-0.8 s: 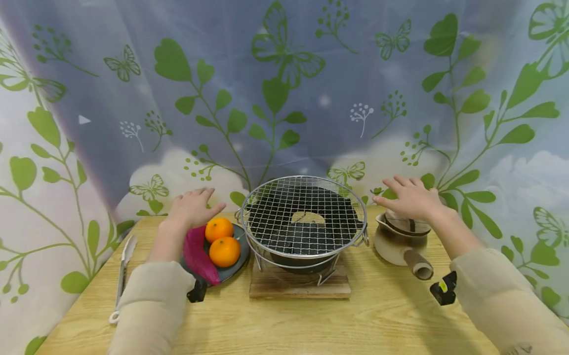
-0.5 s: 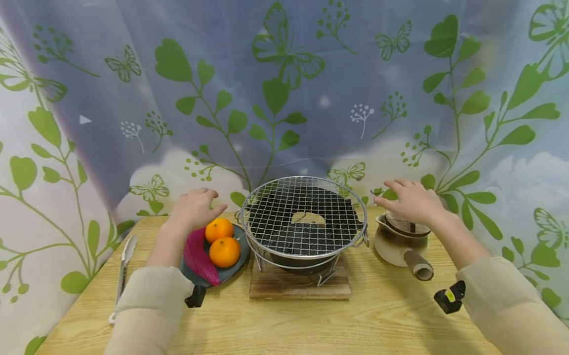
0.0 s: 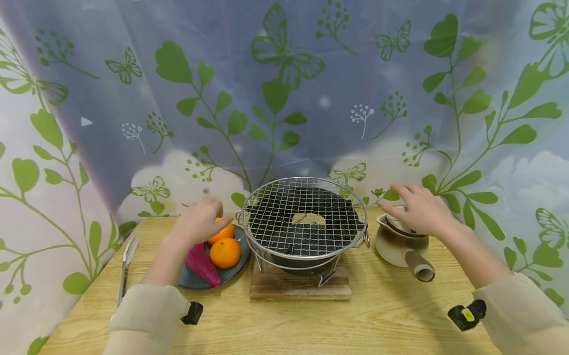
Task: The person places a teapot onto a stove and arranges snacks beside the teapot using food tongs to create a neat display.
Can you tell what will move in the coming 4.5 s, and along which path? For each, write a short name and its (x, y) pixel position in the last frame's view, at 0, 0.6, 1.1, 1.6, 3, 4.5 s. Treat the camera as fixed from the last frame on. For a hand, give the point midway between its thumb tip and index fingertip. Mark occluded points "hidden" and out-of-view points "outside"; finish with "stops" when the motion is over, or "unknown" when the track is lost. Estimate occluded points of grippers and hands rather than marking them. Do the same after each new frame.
left hand: (229, 218) (233, 240) (244, 262) (254, 277) (264, 291) (267, 290)
right hand: (381, 193) (392, 207) (402, 221) (411, 237) (404, 251) (400, 257)

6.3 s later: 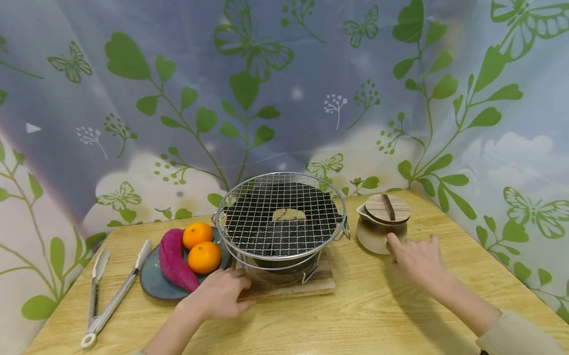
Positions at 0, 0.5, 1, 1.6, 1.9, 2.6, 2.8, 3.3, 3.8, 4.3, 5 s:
ceramic teapot with wooden lid: (382, 225) (383, 224) (383, 225) (384, 225) (386, 218) (390, 194) (391, 188) (387, 168) (364, 160) (337, 165) (321, 171)
right hand: (390, 251) (390, 248) (392, 246) (393, 250) (395, 242) (402, 220) (403, 214) (402, 193) (384, 186) (359, 188) (344, 193)

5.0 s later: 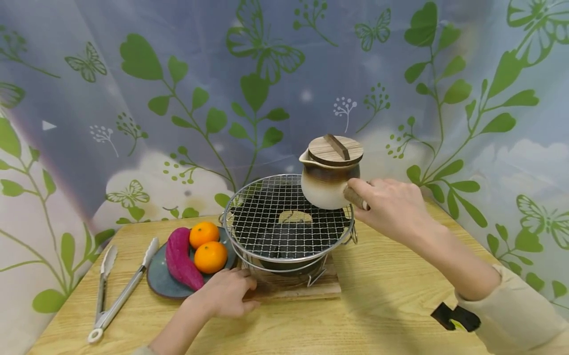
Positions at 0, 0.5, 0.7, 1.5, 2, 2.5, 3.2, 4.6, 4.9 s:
right hand: (352, 196) (348, 200) (348, 200) (349, 201) (344, 201) (348, 202) (362, 202) (338, 277) (330, 287)

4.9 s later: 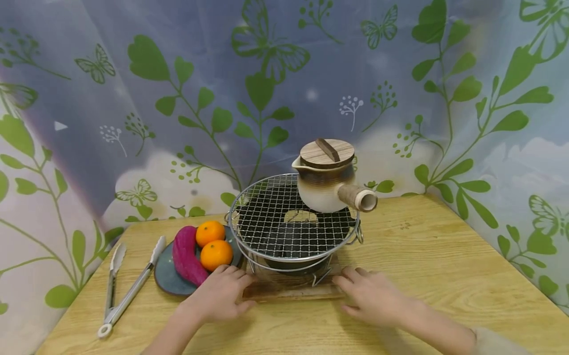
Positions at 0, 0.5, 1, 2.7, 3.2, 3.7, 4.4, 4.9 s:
metal food tongs with white tips: (125, 286) (125, 286) (125, 286) (125, 286) (126, 275) stops
left hand: (256, 286) (236, 270) (200, 249) (148, 268) stops
right hand: (334, 287) (331, 296) stops

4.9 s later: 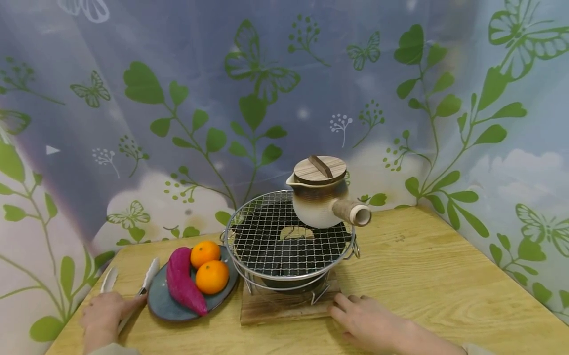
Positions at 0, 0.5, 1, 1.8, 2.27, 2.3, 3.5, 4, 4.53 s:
metal food tongs with white tips: (123, 295) (123, 295) (114, 297) (107, 296) (112, 296) (112, 296) (113, 291) (121, 286) (141, 286)
left hand: (141, 292) (143, 295) (132, 296) (124, 293) (128, 293) (128, 293) (129, 293) (135, 285) (152, 284)

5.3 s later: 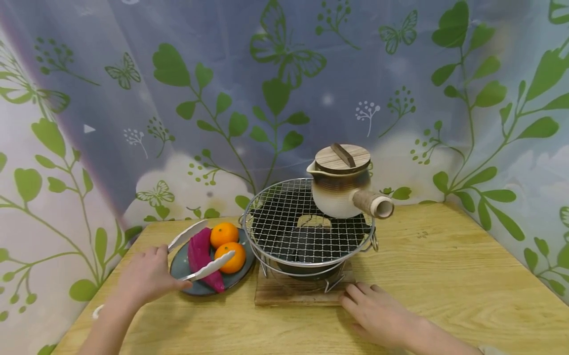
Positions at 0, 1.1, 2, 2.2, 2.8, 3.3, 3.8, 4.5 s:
metal food tongs with white tips: (174, 267) (185, 275) (186, 277) (186, 278) (188, 277) (192, 278) (192, 279) (186, 277)
left hand: (185, 266) (197, 276) (198, 280) (199, 281) (201, 283) (204, 284) (204, 283) (198, 280)

